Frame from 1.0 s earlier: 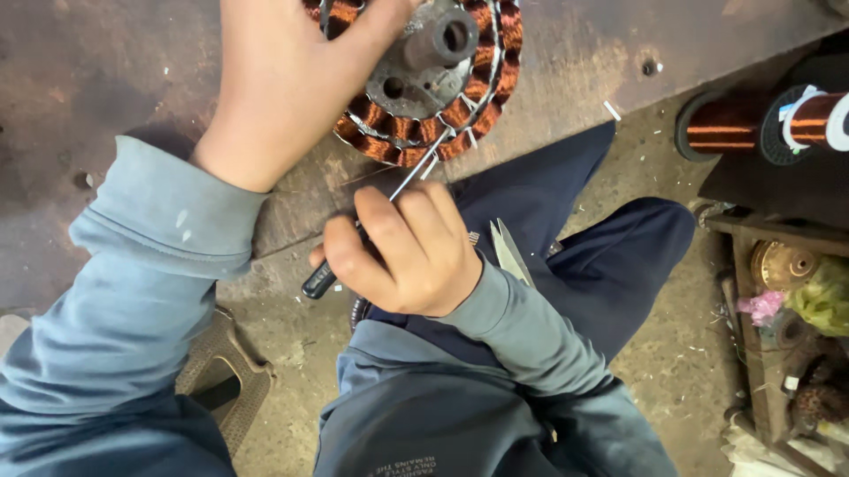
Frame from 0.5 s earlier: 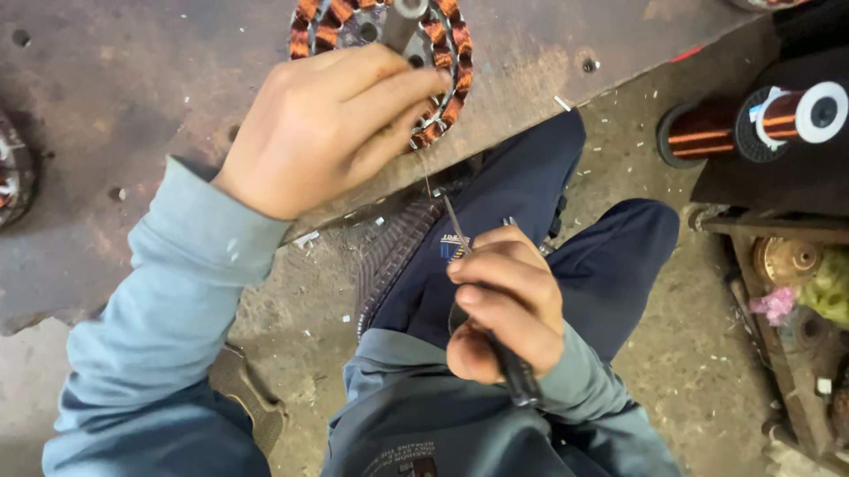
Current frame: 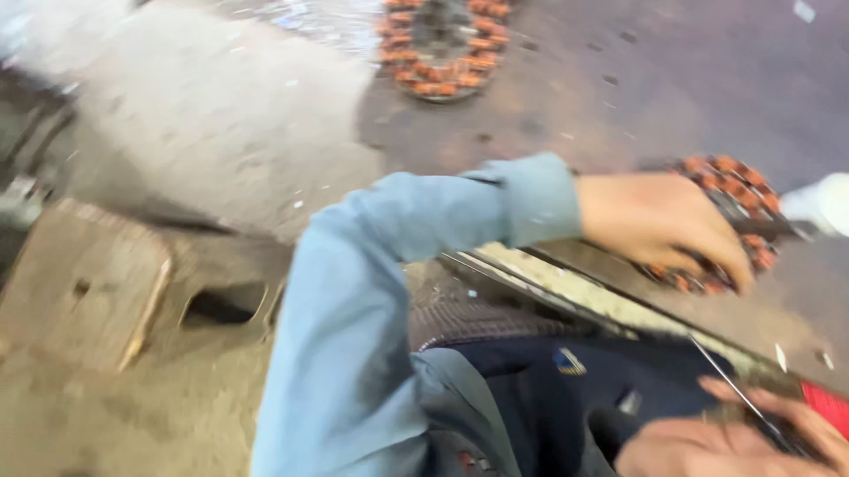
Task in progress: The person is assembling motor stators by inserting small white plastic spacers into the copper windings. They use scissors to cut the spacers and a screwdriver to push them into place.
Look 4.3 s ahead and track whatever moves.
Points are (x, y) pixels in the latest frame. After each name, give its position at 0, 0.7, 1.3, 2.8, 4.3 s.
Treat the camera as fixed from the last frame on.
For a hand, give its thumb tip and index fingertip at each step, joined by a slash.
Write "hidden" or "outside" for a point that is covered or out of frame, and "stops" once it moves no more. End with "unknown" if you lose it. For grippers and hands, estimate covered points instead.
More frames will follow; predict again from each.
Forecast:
black-handled screwdriver: (756, 413) (769, 390) (758, 374) (741, 318) outside
copper-wound motor stator: (707, 223) (697, 198) (694, 206) (699, 194) (725, 170)
left hand: (693, 279)/(737, 285) (697, 230)/(729, 222) (691, 230)/(726, 223) (694, 228)/(717, 220) (626, 102)/(642, 91)
right hand: (829, 415)/(817, 370) (822, 434)/(804, 396) (809, 409)/(794, 381) (750, 336)/(760, 349) (836, 280)/outside

